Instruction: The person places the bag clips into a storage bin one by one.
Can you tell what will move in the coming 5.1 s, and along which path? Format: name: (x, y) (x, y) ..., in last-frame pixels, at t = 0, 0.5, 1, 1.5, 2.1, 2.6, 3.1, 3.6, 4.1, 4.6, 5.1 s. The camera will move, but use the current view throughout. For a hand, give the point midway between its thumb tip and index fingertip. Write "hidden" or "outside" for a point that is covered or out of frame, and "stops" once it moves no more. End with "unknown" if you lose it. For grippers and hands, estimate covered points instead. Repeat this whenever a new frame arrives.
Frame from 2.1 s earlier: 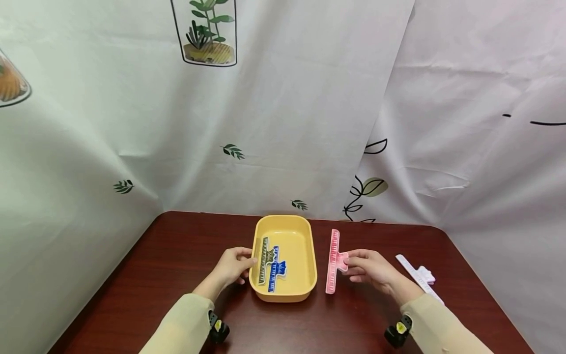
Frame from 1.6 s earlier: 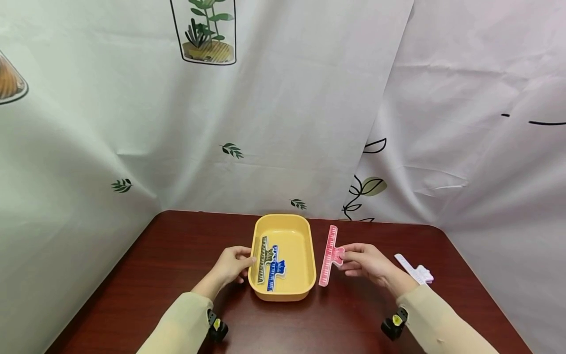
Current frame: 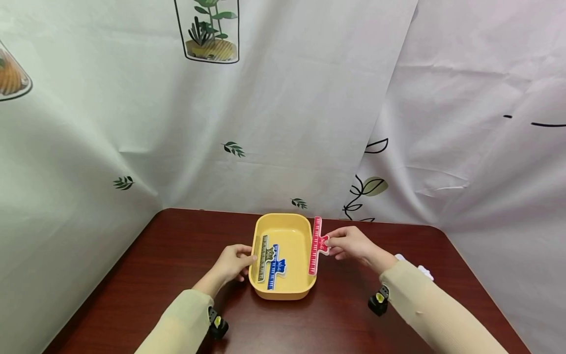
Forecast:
red bag clip: (317, 245) (314, 244) (309, 245) (307, 248) (301, 250) (295, 249) (293, 249) (292, 251) (288, 255) (284, 259) (283, 261)
right hand: (322, 243) (319, 243) (312, 244) (310, 247) (303, 248) (297, 249) (294, 250) (290, 251) (288, 252) (285, 256) (282, 259)

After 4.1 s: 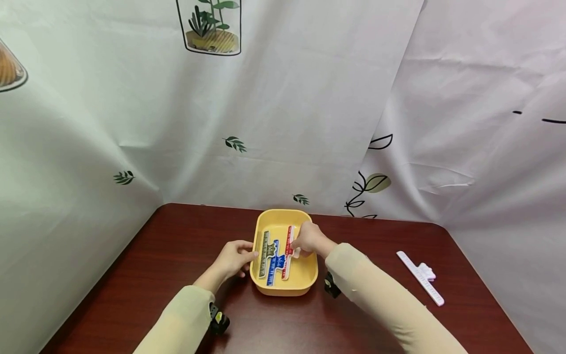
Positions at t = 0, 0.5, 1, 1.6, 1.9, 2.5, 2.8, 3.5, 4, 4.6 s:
right hand: (289, 249) (287, 253) (284, 256) (284, 254) (283, 255) (281, 251) (281, 249) (288, 247) (296, 245) (305, 245)

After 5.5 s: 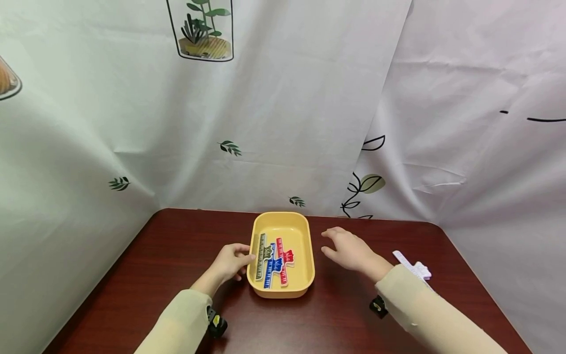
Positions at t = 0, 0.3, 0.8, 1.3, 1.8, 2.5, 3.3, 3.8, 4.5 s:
right hand: (320, 244) (326, 244) (337, 244) (347, 245) (358, 247) (377, 249) (399, 250) (411, 255) (421, 271)

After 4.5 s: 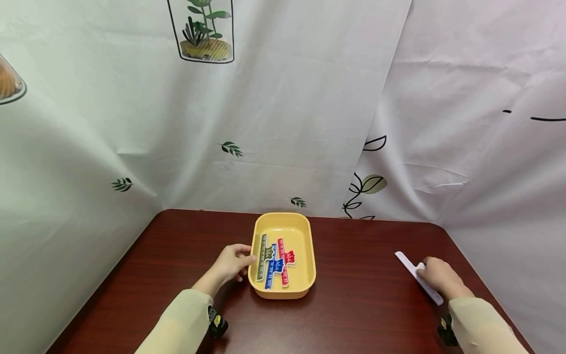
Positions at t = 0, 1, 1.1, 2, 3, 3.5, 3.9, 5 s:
white bag clip: (420, 277) (417, 279) (416, 279) (402, 272) (386, 266) (377, 262) (372, 260) (360, 257)
right hand: (423, 272) (422, 270) (421, 270) (410, 265) (393, 262) (386, 258) (383, 257) (370, 255)

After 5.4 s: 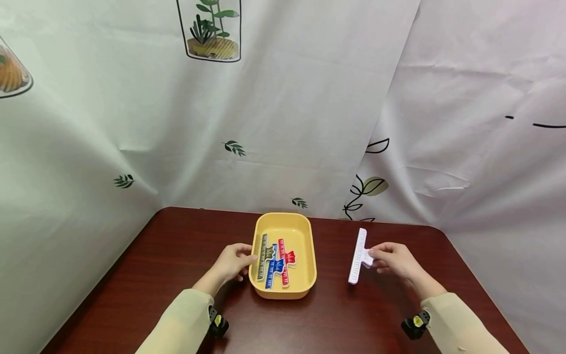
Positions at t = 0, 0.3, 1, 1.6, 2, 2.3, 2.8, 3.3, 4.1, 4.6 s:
white bag clip: (360, 256) (357, 255) (350, 254) (341, 254) (335, 252) (333, 254) (322, 253) (313, 249) (303, 251) (294, 256)
right hand: (367, 255) (365, 254) (357, 252) (347, 251) (342, 249) (336, 249) (326, 248) (318, 245) (308, 247) (298, 251)

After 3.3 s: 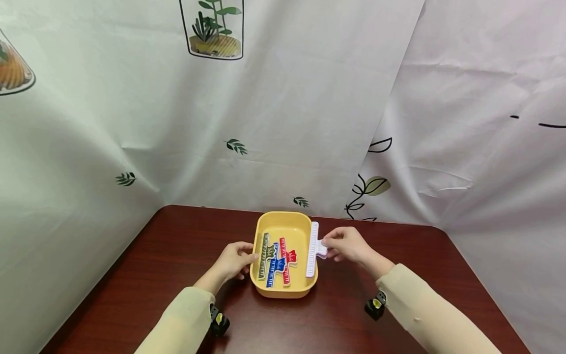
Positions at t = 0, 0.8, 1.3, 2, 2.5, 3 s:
white bag clip: (315, 249) (304, 250) (296, 255) (286, 260) (285, 262) hidden
right hand: (320, 244) (309, 246) (299, 250) (288, 259) (286, 262) unknown

